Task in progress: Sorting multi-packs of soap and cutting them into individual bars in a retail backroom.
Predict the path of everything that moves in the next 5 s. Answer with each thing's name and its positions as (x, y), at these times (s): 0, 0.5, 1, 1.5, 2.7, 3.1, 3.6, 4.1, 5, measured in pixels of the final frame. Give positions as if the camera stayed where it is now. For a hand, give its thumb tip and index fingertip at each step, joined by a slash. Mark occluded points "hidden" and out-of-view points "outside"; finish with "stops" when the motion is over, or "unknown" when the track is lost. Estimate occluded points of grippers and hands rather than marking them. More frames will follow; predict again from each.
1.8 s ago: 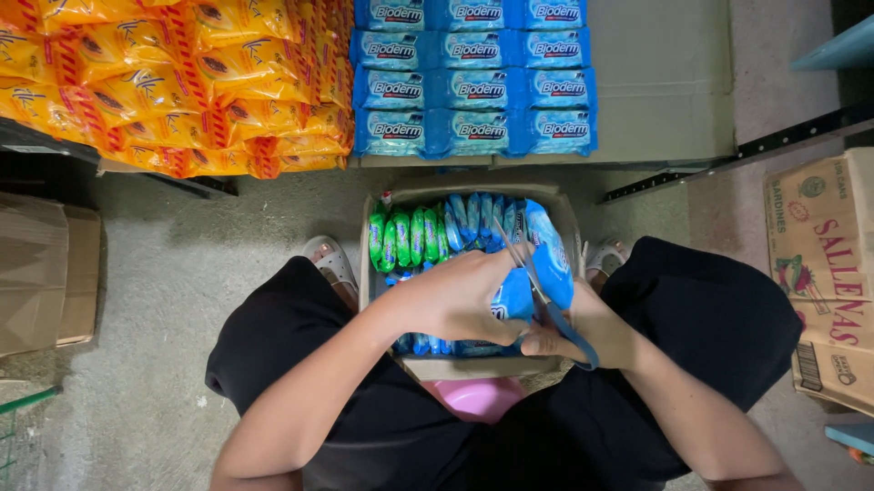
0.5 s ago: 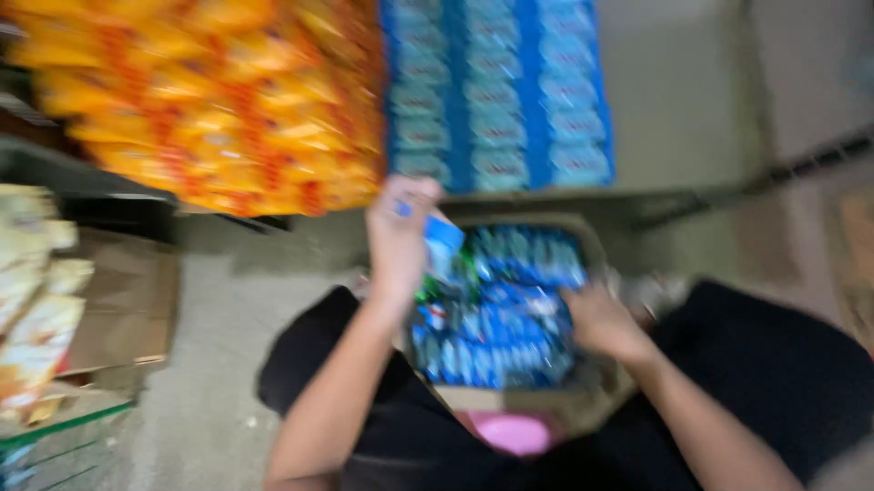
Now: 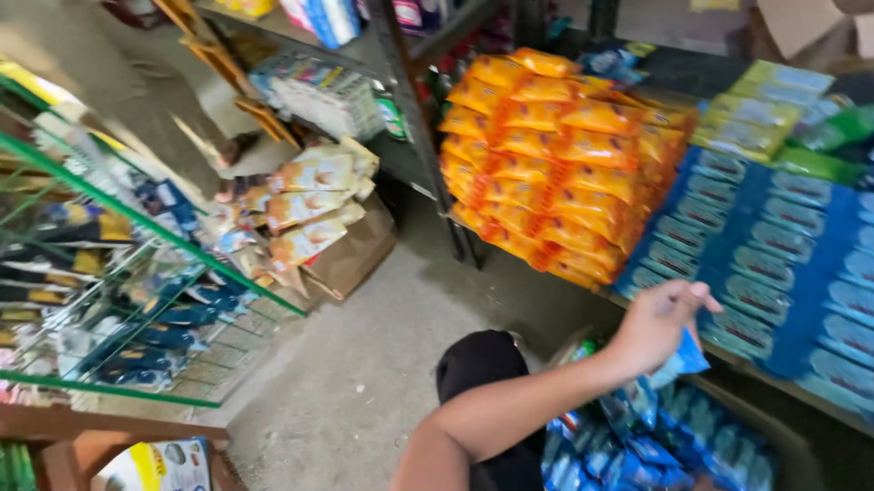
blue Bioderm soap strip: (669, 363) (667, 349) (703, 404) (731, 421) outside outside (850, 418) (832, 389) outside
left hand: (696, 290)/(710, 308) (694, 277)/(710, 299) (741, 324)/(753, 351) (729, 326)/(756, 348) (729, 463)/(744, 441) (702, 336)/(695, 338) (685, 306)/(670, 297) (697, 301)/(714, 314) (769, 168)/(761, 167)
right hand: (684, 485)/(688, 467) (664, 481)/(664, 475) (748, 429)/(757, 411) (706, 429)/(737, 406) outside outside outside outside outside

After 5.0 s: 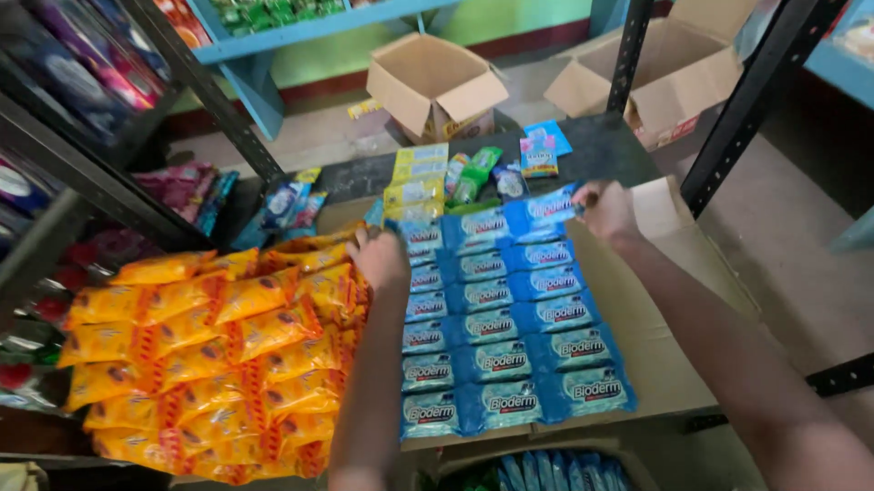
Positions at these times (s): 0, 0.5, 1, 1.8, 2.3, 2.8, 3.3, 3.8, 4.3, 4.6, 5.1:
blue Bioderm soap strip: (482, 225) (478, 230) (469, 233) (464, 243) (433, 300) stops
left hand: (392, 240)/(389, 242) (393, 240)/(393, 245) (410, 245)/(401, 230) (403, 271)/(407, 240) (456, 459)/(454, 428) outside outside outside outside outside outside
right hand: (578, 212)/(575, 204) (567, 216)/(564, 214) (553, 217)/(556, 210) (563, 241)/(549, 207) (655, 475)/(641, 473) outside outside outside outside outside outside

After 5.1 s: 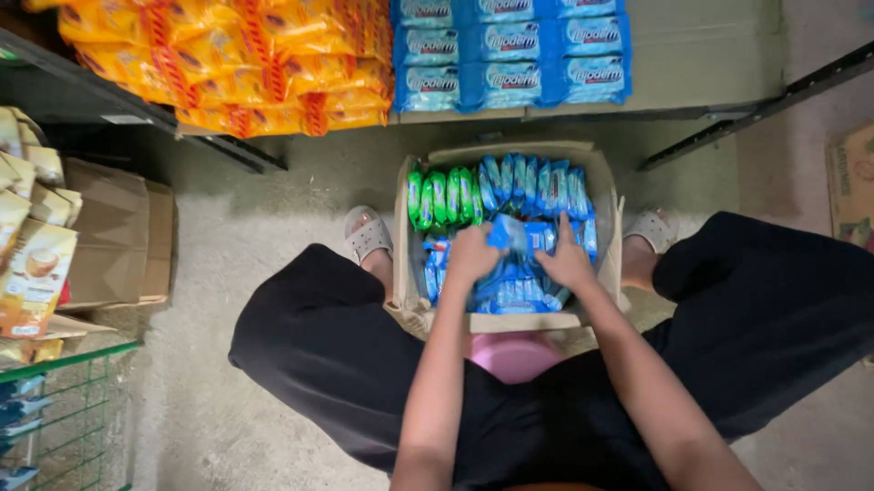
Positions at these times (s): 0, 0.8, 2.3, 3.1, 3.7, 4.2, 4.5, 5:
blue-handled scissors: hidden (534, 251) (601, 185) (591, 183) (589, 186) (600, 193) (602, 194) (605, 199)
blue Bioderm soap strip: (505, 240) (533, 189) outside outside outside outside outside outside
blue Bioderm soap strip: hidden (486, 284) (489, 265) (491, 270) (492, 272) hidden hidden hidden
left hand: (504, 253)/(494, 239) (511, 200)/(509, 164) (559, 154)/(569, 146) (539, 187)/(558, 158) (545, 200)/(559, 167) (552, 209)/(566, 176) (552, 208)/(570, 175) (558, 215)/(571, 182)
right hand: (536, 254)/(569, 211) (534, 246)/(541, 231) (613, 202)/(609, 148) (605, 210)/(592, 159) (584, 216)/(596, 165) (599, 219)/(607, 170) (601, 217)/(608, 174) (595, 232)/(614, 178)

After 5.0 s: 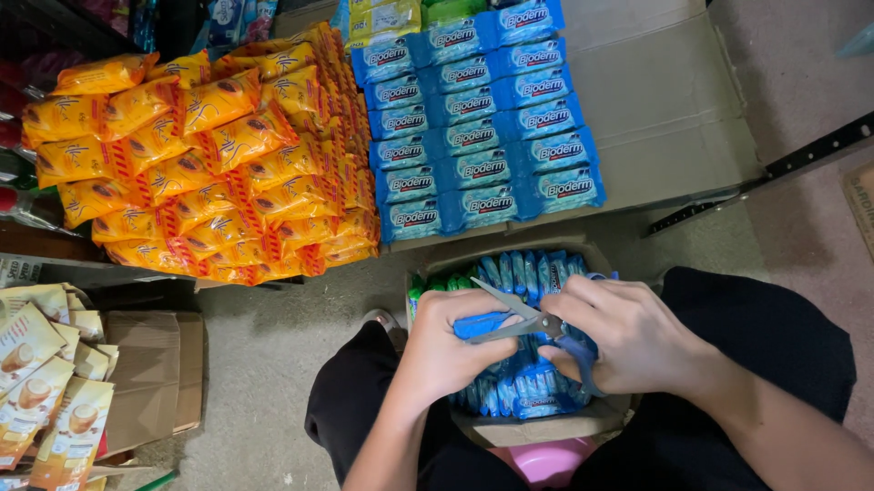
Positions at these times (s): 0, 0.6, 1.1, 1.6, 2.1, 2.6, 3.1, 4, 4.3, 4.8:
blue-handled scissors: (546, 325) (547, 327) (548, 329) (549, 330) (558, 279) (532, 340) hidden hidden hidden hidden
blue Bioderm soap strip: (479, 327) (481, 329) (481, 331) (486, 329) (437, 293) (406, 296) (409, 256) (462, 211) (475, 225) (475, 232)
left hand: (509, 345)/(515, 313) (509, 346)/(518, 315) (509, 348)/(519, 322) (513, 346)/(520, 320) (444, 254)/(455, 254) (400, 272)/(402, 253) (452, 258)/(409, 239) (466, 250)/(462, 237) (475, 255)/(463, 236) (472, 231)/(480, 229)
right hand: (546, 354)/(548, 307) (549, 353)/(550, 313) (546, 364)/(558, 329) (547, 382)/(558, 329) (550, 337)/(546, 261) (553, 346)/(541, 331) (511, 318)/(489, 287) (483, 227)/(472, 210) (492, 235)/(480, 223) (493, 230)/(483, 222)

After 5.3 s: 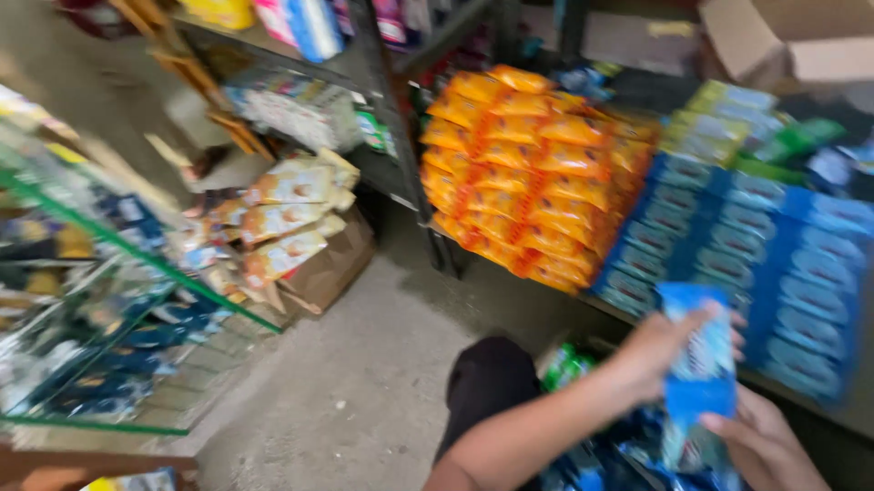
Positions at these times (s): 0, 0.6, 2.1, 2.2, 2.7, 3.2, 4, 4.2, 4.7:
blue Bioderm soap strip: (699, 389) (676, 378) (663, 346) (668, 339) (720, 344) (844, 418) outside outside (807, 363)
left hand: (708, 313)/(728, 326) (594, 238)/(623, 237) (621, 264)/(644, 260) (615, 259)/(638, 256) (581, 250)/(607, 237) (663, 328)/(695, 342) (668, 321)/(678, 325) (666, 307)/(673, 309) (641, 273)/(641, 265)
right hand: (704, 416)/(686, 386) (711, 468)/(684, 428) (743, 400)/(702, 386) (757, 400)/(727, 390) outside outside outside outside outside

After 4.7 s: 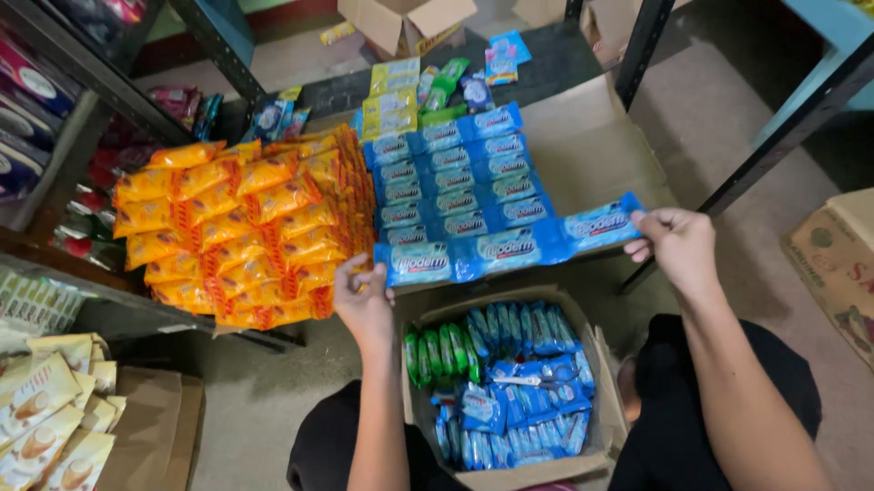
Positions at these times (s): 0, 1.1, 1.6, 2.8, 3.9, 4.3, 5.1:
blue-handled scissors: (533, 381) (533, 381) (533, 381) (533, 381) (533, 381) (517, 361) hidden
blue Bioderm soap strip: (507, 247) (462, 144) (459, 156) (453, 153) hidden hidden hidden
left hand: (380, 265)/(375, 259) (383, 156)/(382, 152) (386, 168)/(385, 168) (438, 183)/(418, 156) (438, 359)/(427, 330) (435, 364)/(417, 336) (445, 360)/(423, 330)
right hand: (641, 212)/(634, 223) (552, 125)/(550, 128) (547, 140)/(546, 140) (484, 177)/(486, 145) (520, 313)/(514, 287) (525, 407)/(516, 377) (535, 417)/(538, 399)

